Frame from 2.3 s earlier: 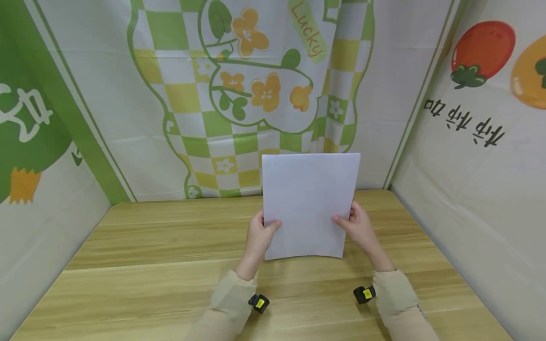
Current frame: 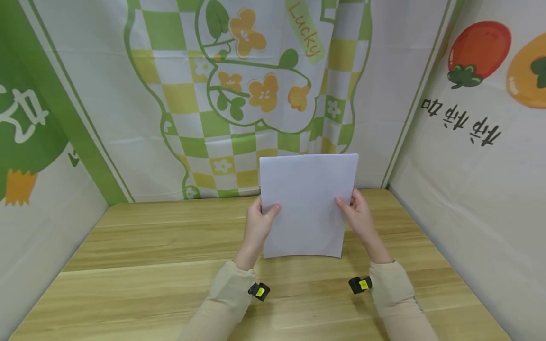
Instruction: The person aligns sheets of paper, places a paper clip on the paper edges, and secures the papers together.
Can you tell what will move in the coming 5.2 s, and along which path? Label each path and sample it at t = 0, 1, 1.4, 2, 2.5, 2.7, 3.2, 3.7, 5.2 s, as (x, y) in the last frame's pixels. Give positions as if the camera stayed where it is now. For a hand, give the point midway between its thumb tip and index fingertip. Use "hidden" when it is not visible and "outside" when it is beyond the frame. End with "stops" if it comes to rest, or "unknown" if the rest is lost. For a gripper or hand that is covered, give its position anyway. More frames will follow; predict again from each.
left hand: (271, 199) (269, 193) (269, 189) (268, 186) (267, 177) (267, 174) (267, 173) (265, 162) (259, 162)
right hand: (328, 191) (329, 185) (331, 183) (331, 181) (335, 173) (335, 170) (334, 168) (334, 164) (339, 161)

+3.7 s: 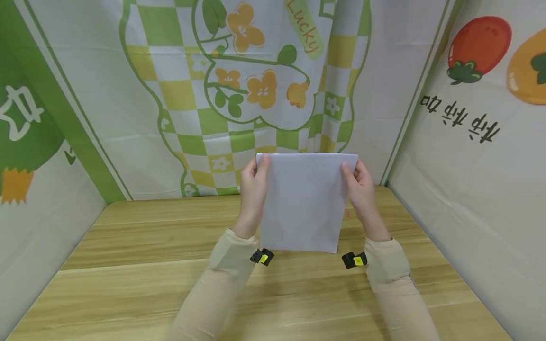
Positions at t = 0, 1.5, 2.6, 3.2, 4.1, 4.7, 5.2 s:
stack of white paper sheets: (303, 202) (306, 202) (307, 204) (306, 204) (302, 212) (299, 222) (299, 230)
left hand: (263, 160) (257, 160) (264, 155) (264, 162) (257, 164) (254, 170) (255, 174)

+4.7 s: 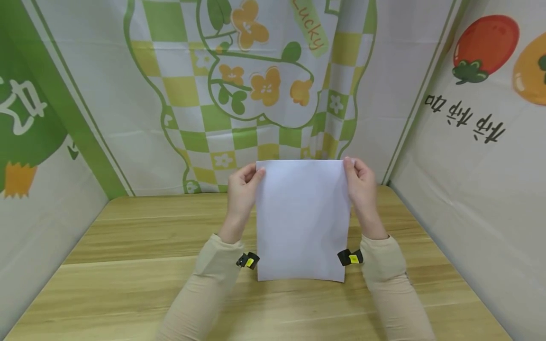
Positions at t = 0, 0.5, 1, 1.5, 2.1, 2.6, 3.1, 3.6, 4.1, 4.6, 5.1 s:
stack of white paper sheets: (302, 220) (301, 228) (302, 233) (304, 235) (304, 237) (302, 237) (302, 238) stops
left hand: (257, 167) (258, 172) (259, 176) (261, 182) (260, 185) (260, 184) (257, 185) stops
right hand: (335, 162) (331, 168) (331, 171) (331, 171) (331, 173) (334, 175) (335, 177) (336, 179) (340, 181) (343, 186) (342, 195)

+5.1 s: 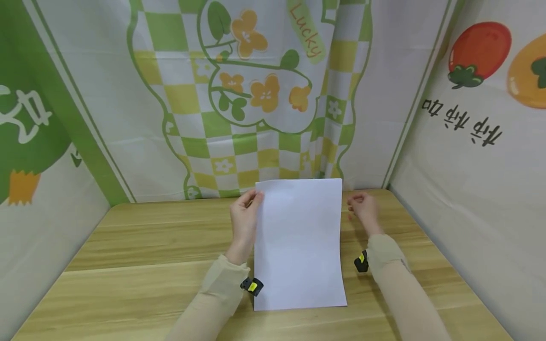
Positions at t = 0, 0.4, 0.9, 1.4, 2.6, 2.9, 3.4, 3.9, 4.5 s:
right hand: (341, 198) (340, 203) (342, 213) (342, 216) stops

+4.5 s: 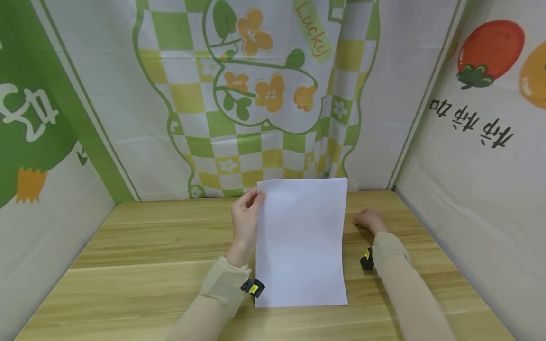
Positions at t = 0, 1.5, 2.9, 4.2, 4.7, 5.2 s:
right hand: (346, 220) (348, 222) (352, 210) (358, 203) (361, 201) (364, 198)

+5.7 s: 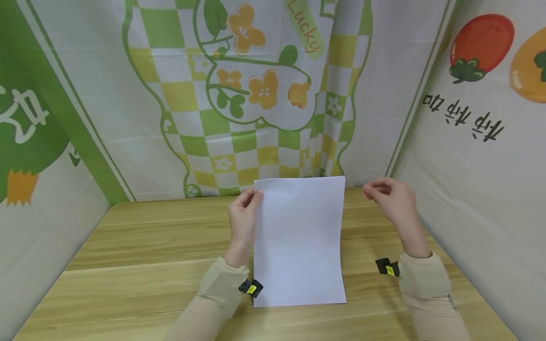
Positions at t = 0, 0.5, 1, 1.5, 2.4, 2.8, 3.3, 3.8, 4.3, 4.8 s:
small paper clip: hidden (356, 187) (347, 180) (335, 175) (319, 170) (311, 171) (304, 173) (296, 173) (291, 174) (288, 177)
right hand: (356, 185) (348, 181) (340, 176) (327, 170) (312, 164) (304, 164) (296, 166) (288, 166) (283, 168) (281, 170)

